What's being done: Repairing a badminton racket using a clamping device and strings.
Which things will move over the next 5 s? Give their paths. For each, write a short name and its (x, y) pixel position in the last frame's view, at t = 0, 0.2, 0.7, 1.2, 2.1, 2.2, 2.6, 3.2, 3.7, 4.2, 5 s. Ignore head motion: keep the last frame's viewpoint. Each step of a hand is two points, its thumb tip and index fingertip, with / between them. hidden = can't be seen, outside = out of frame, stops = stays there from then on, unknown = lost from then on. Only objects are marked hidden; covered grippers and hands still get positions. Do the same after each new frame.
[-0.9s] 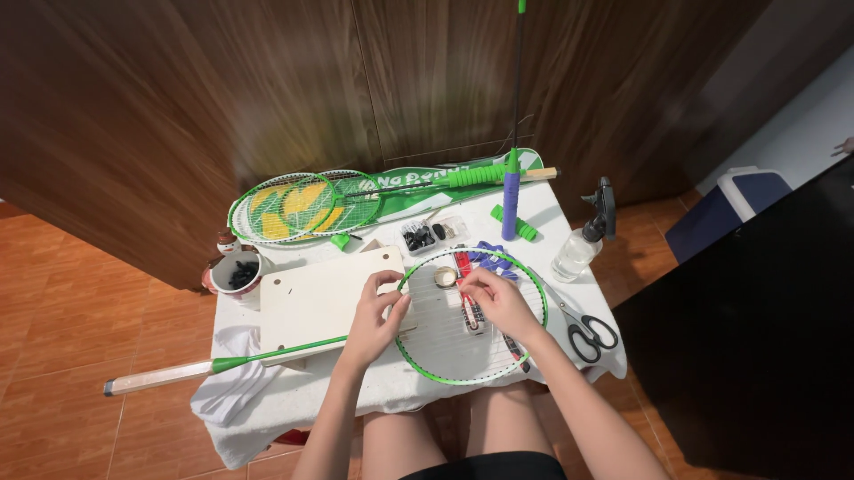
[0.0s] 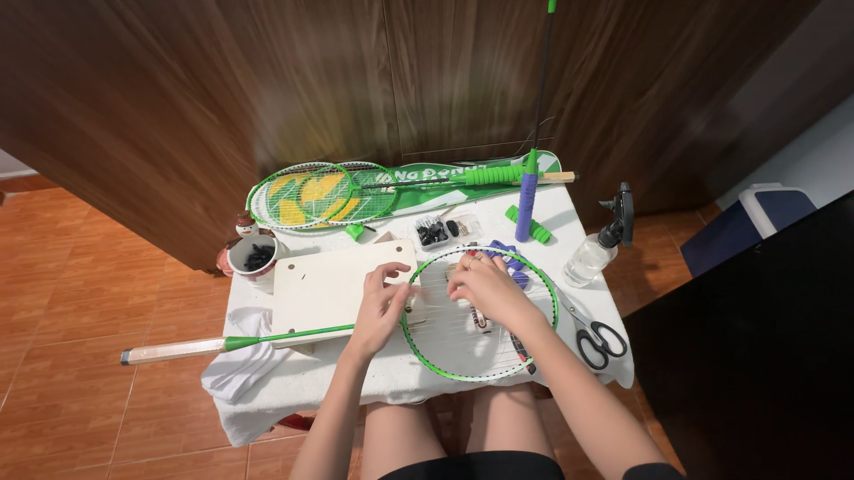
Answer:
thin white racket string: (447, 293) (459, 277) (455, 287) (451, 262) (516, 277) (514, 277) (485, 268) (477, 272) (463, 278) (432, 285) (465, 263)
left hand: (409, 291)/(421, 297) (413, 291)/(417, 270) (410, 286)/(410, 271) (409, 286)/(408, 263) (429, 289)/(403, 264) (429, 289)/(403, 264) (443, 309)/(401, 262) (433, 287)/(403, 268) (427, 284)/(405, 287) (438, 295)/(404, 285) (410, 286)/(408, 270)
right hand: (453, 296)/(456, 295) (465, 275)/(466, 281) (459, 288)/(466, 292) (457, 264)/(469, 290) (520, 280)/(524, 273) (518, 281)/(522, 275) (495, 266)/(494, 267) (484, 267)/(482, 268) (471, 281)/(468, 278) (436, 290)/(438, 283) (487, 273)/(474, 266)

